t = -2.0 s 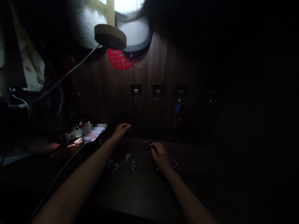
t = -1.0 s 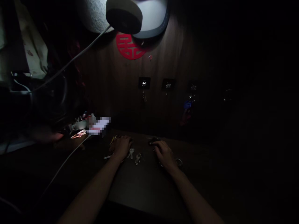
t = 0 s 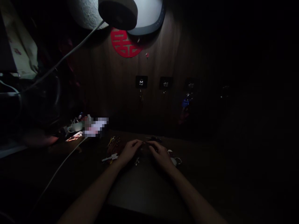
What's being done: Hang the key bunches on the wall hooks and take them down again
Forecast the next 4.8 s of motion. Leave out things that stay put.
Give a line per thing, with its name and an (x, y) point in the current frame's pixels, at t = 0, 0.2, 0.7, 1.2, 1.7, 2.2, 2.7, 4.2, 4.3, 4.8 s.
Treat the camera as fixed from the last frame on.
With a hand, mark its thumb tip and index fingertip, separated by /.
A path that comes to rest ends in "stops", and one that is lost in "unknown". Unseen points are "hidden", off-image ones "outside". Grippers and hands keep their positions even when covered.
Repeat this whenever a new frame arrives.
small dark key bunch: (144, 146) (144, 146) (147, 147) (145, 146) (138, 144) (136, 109) (140, 92) (141, 96) stops
left hand: (142, 142)/(145, 145) (142, 142)/(144, 142) (145, 152)/(146, 147) (142, 147)/(143, 147) (136, 140)/(137, 140) (134, 107)/(134, 108) (139, 88)/(139, 89) (126, 138)/(128, 135) (126, 139)/(129, 137) (141, 164)/(138, 154)
right hand: (150, 146)/(146, 143) (151, 145)/(147, 144) (152, 143)/(150, 142) (150, 145)/(148, 144) (151, 147)/(147, 144) (155, 145)/(150, 143) (155, 146)/(151, 143) (154, 148)/(149, 145) (154, 148)/(149, 146) (152, 153)/(147, 150)

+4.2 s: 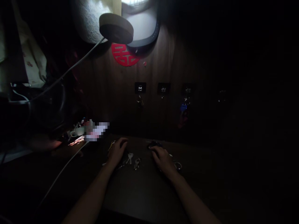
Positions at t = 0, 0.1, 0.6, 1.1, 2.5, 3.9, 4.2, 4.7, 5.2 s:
small metal key bunch: (137, 164) (137, 164) (137, 162) (136, 157) (141, 154) (132, 115) (135, 102) (141, 99) (142, 101)
left hand: (126, 142)/(128, 140) (126, 144)/(128, 142) (140, 169)/(138, 159) (137, 156)/(139, 155) (141, 153)/(144, 155) (133, 112)/(133, 113) (135, 100)/(135, 99) (138, 98)/(140, 94) (138, 103)/(138, 98)
right hand: (153, 152)/(149, 150) (153, 153)/(149, 150) (151, 157)/(146, 155) (151, 156)/(145, 153) (147, 155)/(142, 149) (152, 151)/(148, 145) stops

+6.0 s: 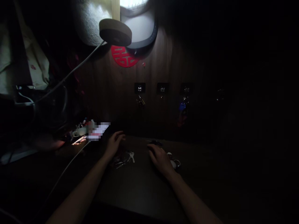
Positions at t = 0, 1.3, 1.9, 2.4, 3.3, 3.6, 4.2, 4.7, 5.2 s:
silver key bunch: (131, 157) (131, 159) (142, 153) (151, 147) (149, 147) (149, 148) (155, 147) (154, 146) (152, 145)
left hand: (122, 135)/(123, 132) (130, 154)/(133, 151) (141, 147)/(142, 150) (148, 140)/(148, 143) (147, 145)/(146, 140) (145, 145)/(147, 143) (154, 152)/(152, 145) (153, 151)/(152, 149) (147, 147)/(148, 147)
right hand: (150, 151)/(146, 146) (151, 156)/(147, 154) (153, 155)/(148, 150) (154, 151)/(151, 143) (154, 150)/(150, 144) (157, 148)/(152, 144) (162, 144)/(160, 143) (160, 144)/(159, 143) (157, 145)/(157, 144)

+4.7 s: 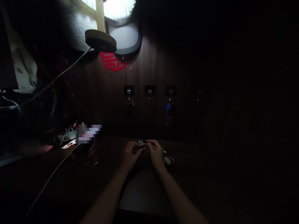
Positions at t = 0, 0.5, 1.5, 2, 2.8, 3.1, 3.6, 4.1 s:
silver key bunch: (142, 144) (141, 143) (132, 120) (130, 100) (129, 103) (129, 103) hidden hidden
left hand: (142, 149)/(140, 148) (136, 146)/(137, 146) (131, 115)/(131, 116) (127, 97)/(128, 98) (123, 116)/(123, 115) (123, 133)/(123, 131) (130, 161)/(130, 160) (129, 163)/(132, 158)
right hand: (148, 143)/(147, 142) (145, 143)/(146, 143) (146, 143)/(145, 144) (145, 146)/(142, 145) (144, 147)/(141, 146) (143, 149)/(140, 147) (143, 149)/(140, 147) (142, 150)/(138, 149)

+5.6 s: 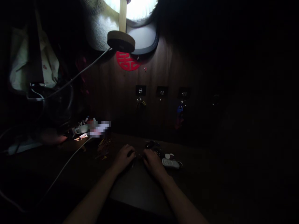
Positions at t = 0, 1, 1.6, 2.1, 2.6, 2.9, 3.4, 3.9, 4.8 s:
small key ring with keys: (137, 157) (141, 153) (143, 133) (141, 109) (140, 99) (140, 100) (140, 104) (140, 104) hidden
left hand: (134, 153)/(135, 154) (139, 153)/(140, 153) (142, 131)/(143, 132) (141, 106)/(140, 104) (142, 97)/(140, 95) (144, 99)/(140, 98) (142, 113)/(136, 104) (133, 144)/(134, 137) (132, 153)/(135, 150)
right hand: (146, 159)/(142, 157) (145, 151)/(143, 153) (149, 147)/(146, 146) (151, 147)/(147, 146) (152, 148)/(147, 148) (151, 148)/(147, 149) (151, 149)/(147, 149) (150, 150)/(146, 149) (159, 147)/(156, 145)

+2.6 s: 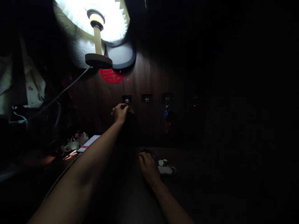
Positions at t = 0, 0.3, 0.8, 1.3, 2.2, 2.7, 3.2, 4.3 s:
keys with red tassel charm: (91, 164) (91, 164) (91, 164) (91, 164) (91, 164) (95, 158) (117, 158) (116, 163)
key bunch with white fob and round tags: (165, 169) (165, 169) (165, 169) (165, 169) (165, 169) (165, 169) (165, 169) (148, 170)
left hand: (128, 107)/(126, 105) (130, 108)/(127, 108) (130, 122)/(122, 114) (124, 155)/(124, 148) (124, 165)/(127, 161) (104, 160)/(103, 156) (124, 165)/(126, 158) (143, 169)/(146, 160)
right hand: (141, 157)/(137, 157) (141, 157)/(137, 158) (141, 158)/(137, 158) (140, 158)/(137, 158) (149, 154)/(146, 153) (165, 150)/(163, 150) (161, 151)/(159, 151) (152, 154)/(149, 153)

